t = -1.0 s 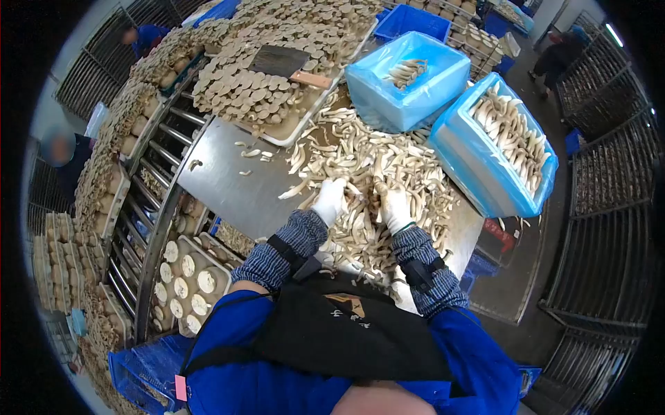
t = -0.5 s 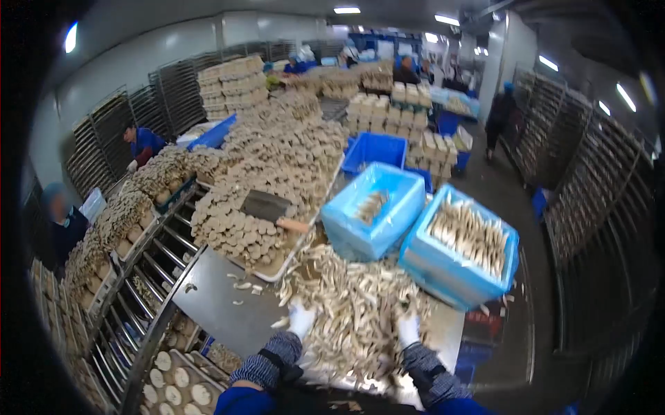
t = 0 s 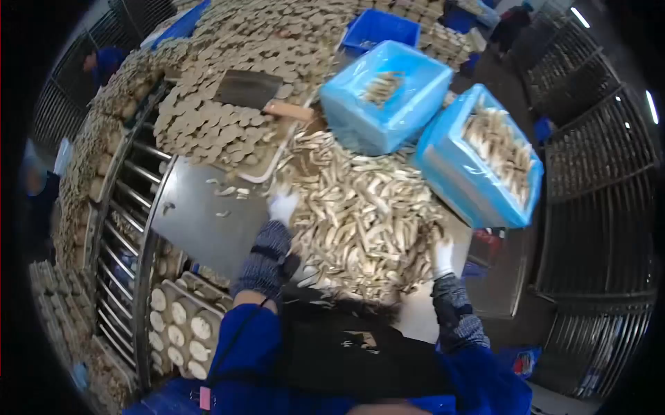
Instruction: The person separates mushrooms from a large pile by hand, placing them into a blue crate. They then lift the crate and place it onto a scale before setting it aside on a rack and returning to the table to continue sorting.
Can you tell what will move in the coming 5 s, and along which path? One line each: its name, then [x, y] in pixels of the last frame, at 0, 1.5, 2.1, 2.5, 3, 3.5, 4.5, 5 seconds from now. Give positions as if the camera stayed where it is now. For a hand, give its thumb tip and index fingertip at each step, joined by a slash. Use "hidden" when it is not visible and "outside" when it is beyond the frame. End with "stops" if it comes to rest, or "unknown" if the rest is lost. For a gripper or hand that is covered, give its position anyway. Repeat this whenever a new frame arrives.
pile of loose mushrooms: [359, 216] [385, 224] [385, 225] [413, 233] [378, 234] [375, 232] [387, 230] [361, 235]
small handful of mushrooms: hidden hidden [437, 239] [391, 249] [449, 337] hidden hidden hidden
left hand: [296, 192]/[287, 192] [381, 169]/[372, 158] [334, 188]/[340, 174] [376, 281]/[388, 271] [332, 315]/[341, 290] [331, 280]/[345, 270] [392, 235]/[389, 221] [284, 267]/[280, 256]
right hand: [433, 240]/[434, 232] [450, 252]/[453, 249] [432, 233]/[428, 226] [389, 257]/[389, 239] [454, 334]/[451, 338] [402, 314]/[407, 299] [407, 252]/[414, 233] [357, 293]/[354, 283]

